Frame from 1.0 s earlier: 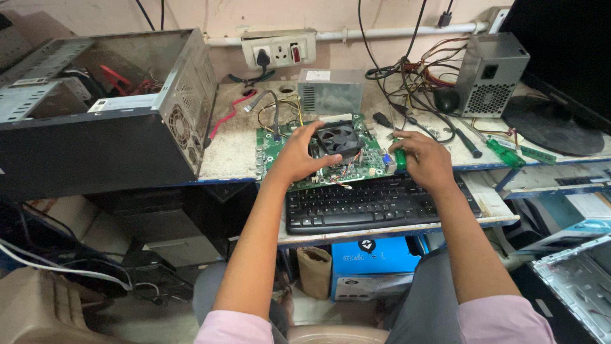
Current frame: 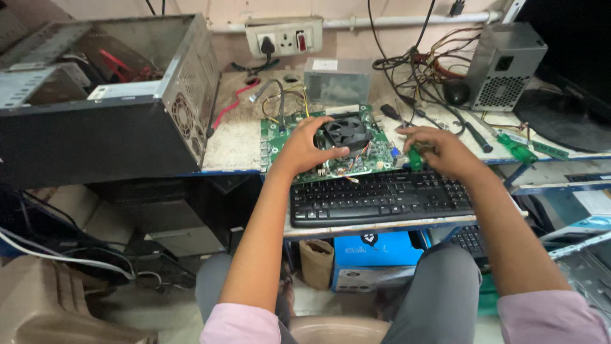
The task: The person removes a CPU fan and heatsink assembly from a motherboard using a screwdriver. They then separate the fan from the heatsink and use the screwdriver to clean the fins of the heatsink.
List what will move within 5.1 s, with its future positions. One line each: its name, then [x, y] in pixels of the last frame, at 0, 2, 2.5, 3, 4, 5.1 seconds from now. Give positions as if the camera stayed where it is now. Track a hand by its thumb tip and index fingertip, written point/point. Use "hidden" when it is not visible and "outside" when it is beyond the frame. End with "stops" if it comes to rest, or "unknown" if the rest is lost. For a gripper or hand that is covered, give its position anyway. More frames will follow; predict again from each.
long green-handled screwdriver: [410, 145] hidden hidden [337, 68] [332, 57] [330, 68]
left hand: [345, 156]/[331, 121] [318, 134]/[324, 121] [321, 136]/[324, 124] [320, 136]/[325, 121] [319, 129]/[322, 114] [331, 99]/[329, 94]

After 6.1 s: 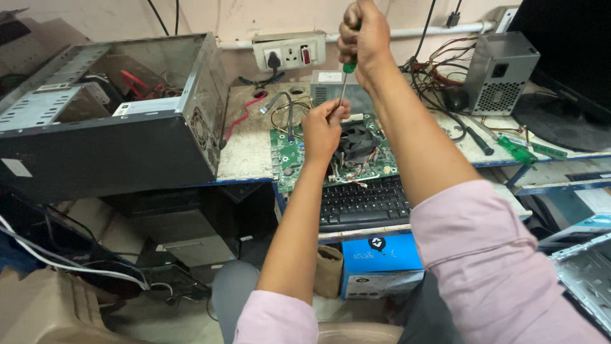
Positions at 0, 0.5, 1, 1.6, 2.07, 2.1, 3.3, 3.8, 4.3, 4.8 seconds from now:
long green-handled screwdriver: [346, 79] [344, 84] [328, 78] [344, 77] [347, 71] [345, 70] [343, 71] stops
right hand: outside/[355, 24] [356, 2]/[351, 19] [304, 20]/[326, 31] [330, 32]/[340, 16] [350, 23]/[346, 9] [347, 22]/[344, 8] [343, 13]/[339, 9] [342, 15]/[340, 9] [335, 11]/[332, 8] [340, 16]/[337, 10]

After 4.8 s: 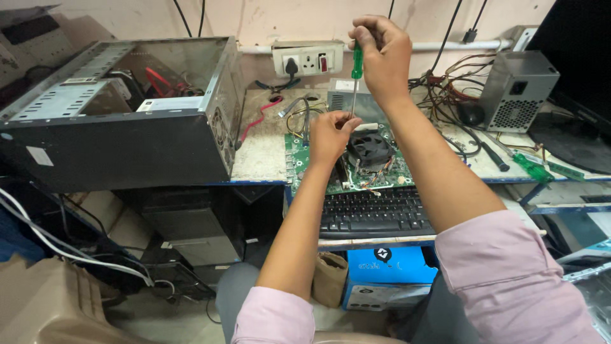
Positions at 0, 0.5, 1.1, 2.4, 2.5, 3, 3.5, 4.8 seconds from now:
long green-handled screwdriver: [356, 84] [360, 83] [361, 85] [353, 85] [351, 83] [352, 84] [375, 63] [413, 83]
left hand: [357, 122]/[353, 120] [357, 114]/[351, 109] [359, 113]/[358, 109] [356, 111]/[358, 105] [352, 111]/[355, 107] [354, 111]/[356, 108] [404, 166]/[351, 109] [379, 176]/[364, 139]
right hand: [359, 28]/[356, 23] [357, 32]/[360, 26] [359, 31]/[356, 17] [351, 32]/[345, 21] [353, 28]/[346, 18] [348, 37]/[355, 26] [371, 51]/[382, 3] [400, 74]/[426, 32]

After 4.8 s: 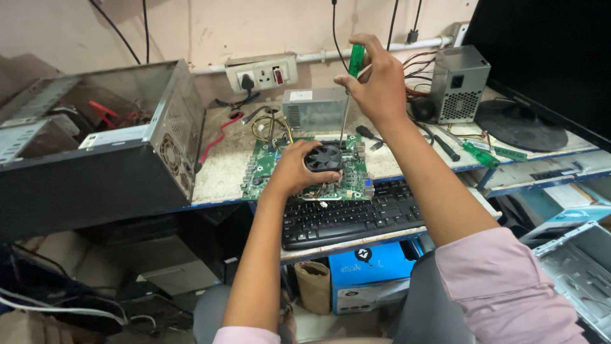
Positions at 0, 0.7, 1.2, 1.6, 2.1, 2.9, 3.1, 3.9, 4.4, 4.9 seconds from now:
long green-handled screwdriver: [349, 88] [342, 97] [352, 89] [360, 94] [344, 103] [340, 97] [339, 98] [344, 99] [343, 100] [336, 90]
left hand: [336, 180]/[318, 146] [336, 181]/[317, 146] [335, 179]/[316, 144] [337, 181]/[317, 143] [342, 123]/[344, 111] [340, 125]/[336, 122] [340, 126]/[337, 126] [343, 133]/[334, 133] [341, 124]/[342, 118] [338, 128]/[338, 128]
right hand: [337, 80]/[351, 39] [348, 29]/[339, 48] [357, 21]/[350, 37] [379, 13]/[372, 50] [346, 33]/[344, 48] [330, 49]/[335, 45] [337, 43]/[331, 38] [330, 47]/[335, 37] [320, 59]/[352, 22] [325, 69]/[330, 66]

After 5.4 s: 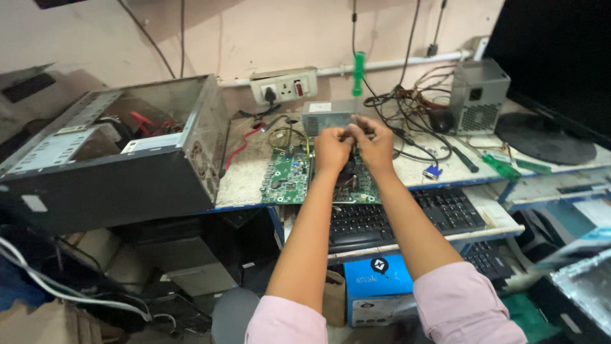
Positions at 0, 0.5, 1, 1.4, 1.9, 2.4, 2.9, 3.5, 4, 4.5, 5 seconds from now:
long green-handled screwdriver: [356, 100] [358, 102] [356, 105] [363, 107] [359, 106] [351, 104] [353, 108] [345, 105] stops
right hand: [353, 127]/[352, 122] [353, 121]/[353, 119] [352, 126]/[348, 119] [354, 126]/[353, 115] [356, 125]/[352, 119] [351, 125]/[351, 117] [335, 64]/[358, 56] [331, 66]/[331, 62] [346, 58]/[345, 57] [343, 60]/[342, 55] [338, 62]/[336, 52]

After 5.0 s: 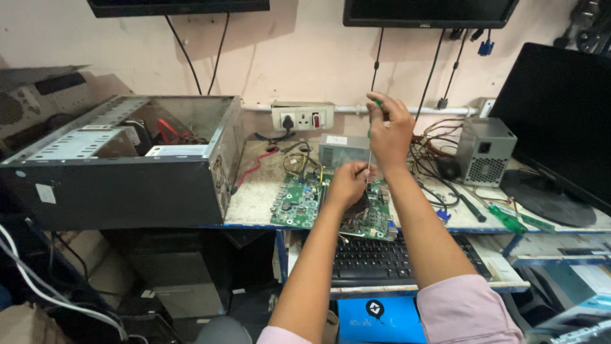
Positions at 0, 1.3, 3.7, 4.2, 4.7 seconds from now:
right hand: [372, 103]/[371, 94] [387, 111]/[392, 96] unknown

